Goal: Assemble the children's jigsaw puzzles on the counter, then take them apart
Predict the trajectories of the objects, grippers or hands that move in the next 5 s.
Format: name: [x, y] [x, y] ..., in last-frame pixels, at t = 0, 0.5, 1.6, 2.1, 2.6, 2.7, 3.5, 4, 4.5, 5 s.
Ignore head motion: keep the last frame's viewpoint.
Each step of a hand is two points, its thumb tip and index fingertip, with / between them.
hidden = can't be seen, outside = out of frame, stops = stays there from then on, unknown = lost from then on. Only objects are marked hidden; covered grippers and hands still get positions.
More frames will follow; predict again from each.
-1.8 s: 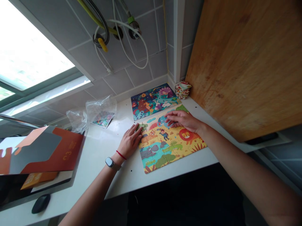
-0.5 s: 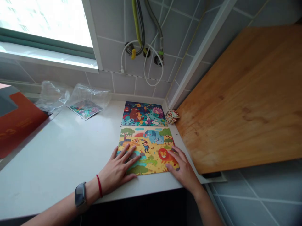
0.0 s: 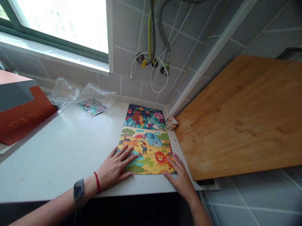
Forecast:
left hand: [132, 174]/[137, 155] [131, 172]/[137, 154] [137, 149]/[139, 141] unknown
right hand: [165, 172]/[167, 157] [165, 172]/[167, 157] [175, 164]/[174, 156] [181, 127]/[172, 129] [176, 125]/[173, 126] [175, 128]/[174, 127] [177, 129]/[175, 128] [178, 130]/[177, 129] [179, 131]/[176, 129] [178, 129]/[175, 127]

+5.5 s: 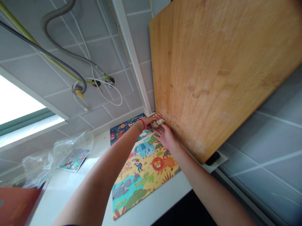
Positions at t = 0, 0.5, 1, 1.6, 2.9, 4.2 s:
stack of jigsaw pieces: [158, 121] [148, 127] [135, 135] [122, 150] [124, 155] [124, 155]
corner jigsaw piece with giraffe feet: hidden hidden [147, 136] [155, 148] [171, 170] [171, 170]
right hand: [161, 125]/[159, 123] [161, 126]/[159, 126] [145, 138]/[145, 134] [153, 145]/[156, 141] [172, 158]/[171, 154] [152, 149]/[157, 138]

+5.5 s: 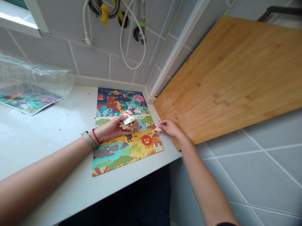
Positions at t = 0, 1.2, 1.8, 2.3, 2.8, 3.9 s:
jigsaw piece with giraffe body: [158, 130] [157, 140] stops
right hand: [156, 126]/[159, 128] [160, 139]/[157, 132] [158, 151]/[153, 140] [138, 123]/[139, 121] [134, 120]/[137, 121] [155, 127]/[155, 126]

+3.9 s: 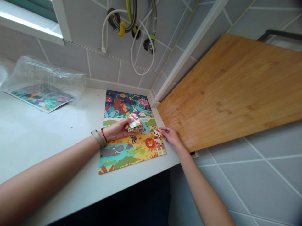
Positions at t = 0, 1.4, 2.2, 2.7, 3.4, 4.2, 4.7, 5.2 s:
green and yellow jigsaw piece: hidden hidden hidden hidden [146, 127] [154, 125] [154, 127] [153, 128]
right hand: [159, 130]/[158, 129] [167, 139]/[164, 132] [162, 155]/[159, 146] [144, 127]/[142, 126] [143, 123]/[144, 125] [155, 126]/[154, 120] [156, 126]/[155, 120] [151, 140]/[151, 129]

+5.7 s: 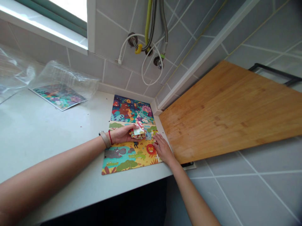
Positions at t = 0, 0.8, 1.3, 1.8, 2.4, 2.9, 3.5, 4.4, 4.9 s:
right hand: [154, 144]/[153, 136] [148, 133]/[146, 133] [145, 133]/[145, 130] [156, 130]/[158, 125] [156, 125]/[156, 125] [156, 126]/[155, 125] [156, 126]/[154, 126] [160, 127]/[158, 126] [160, 162]/[159, 150]

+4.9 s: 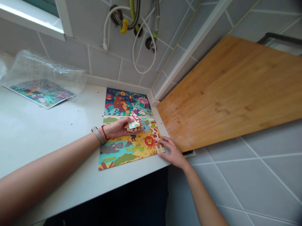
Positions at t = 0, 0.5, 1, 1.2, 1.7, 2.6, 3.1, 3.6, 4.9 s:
yellow and white edge jigsaw piece: hidden hidden hidden hidden [153, 141] [153, 151] stops
right hand: [159, 153]/[158, 141] [160, 149]/[159, 141] [140, 126]/[137, 127] [143, 126]/[143, 129] [156, 141]/[155, 138] [151, 156]/[150, 155] [151, 158]/[147, 158] [153, 156]/[149, 159] [157, 159]/[156, 151]

